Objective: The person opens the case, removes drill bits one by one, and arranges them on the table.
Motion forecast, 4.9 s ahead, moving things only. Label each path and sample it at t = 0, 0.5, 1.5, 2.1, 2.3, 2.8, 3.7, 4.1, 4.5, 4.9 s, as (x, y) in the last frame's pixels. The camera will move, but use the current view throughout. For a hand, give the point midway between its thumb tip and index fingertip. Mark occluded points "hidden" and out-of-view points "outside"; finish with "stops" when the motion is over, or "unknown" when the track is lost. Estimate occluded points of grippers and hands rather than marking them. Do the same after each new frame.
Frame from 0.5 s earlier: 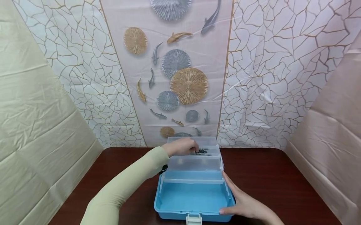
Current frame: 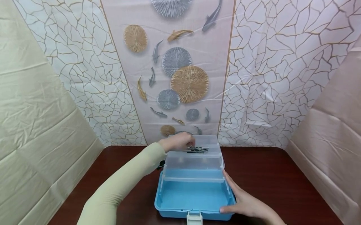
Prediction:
slim silver drill bit: (196, 150) (189, 149) (155, 142) (130, 151) (128, 151) (127, 155) (136, 164) stops
left hand: (196, 144) (185, 145) (152, 142) (134, 143) (130, 141) (130, 144) (143, 152) (147, 154) stops

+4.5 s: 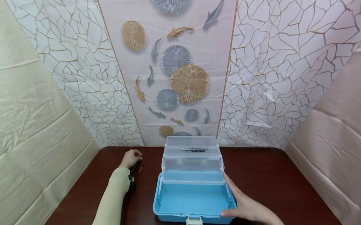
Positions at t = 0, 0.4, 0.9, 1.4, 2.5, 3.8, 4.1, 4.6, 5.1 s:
left hand: (146, 156) (146, 156) (139, 152) (142, 145) (189, 147) (195, 154) (195, 153) (195, 151) (191, 144)

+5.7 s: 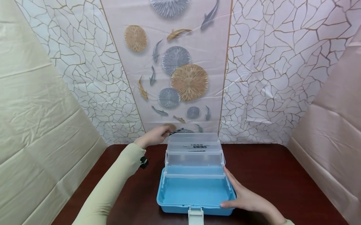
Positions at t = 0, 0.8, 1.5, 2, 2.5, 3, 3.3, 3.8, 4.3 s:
thick black and silver drill bit: (175, 132) (134, 135) (131, 156) (133, 159) stops
left hand: (175, 132) (137, 138) (134, 157) (136, 159) (138, 159) (139, 160) (139, 160) (139, 160) (140, 144)

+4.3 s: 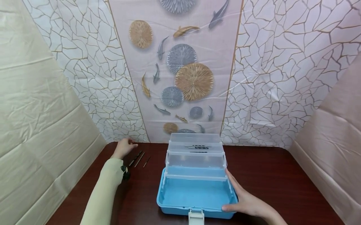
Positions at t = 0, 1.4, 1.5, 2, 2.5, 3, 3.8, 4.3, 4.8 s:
left hand: (141, 143) (203, 147) (203, 148) (203, 151) (203, 151) (203, 150) (202, 150) (201, 150) (196, 151)

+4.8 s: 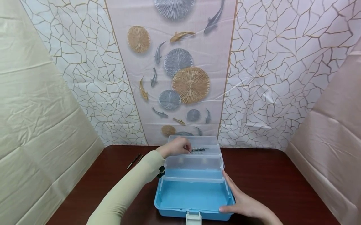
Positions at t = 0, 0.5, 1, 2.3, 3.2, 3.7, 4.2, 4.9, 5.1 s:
thin dark drill bit: (195, 153) (195, 153) (196, 153) (176, 138) (121, 148) (112, 161) hidden hidden hidden
left hand: (194, 153) (194, 153) (201, 151) (180, 138) (127, 144) (117, 157) (123, 159) (129, 159) (130, 158)

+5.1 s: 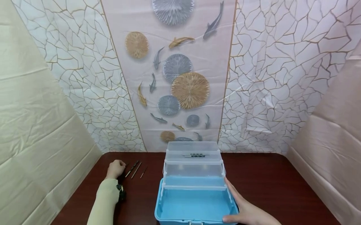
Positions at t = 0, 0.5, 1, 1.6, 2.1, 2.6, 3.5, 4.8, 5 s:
left hand: (128, 165) (133, 163) (132, 164) (129, 157) (153, 143) (177, 132) (197, 141) (199, 154) (199, 155)

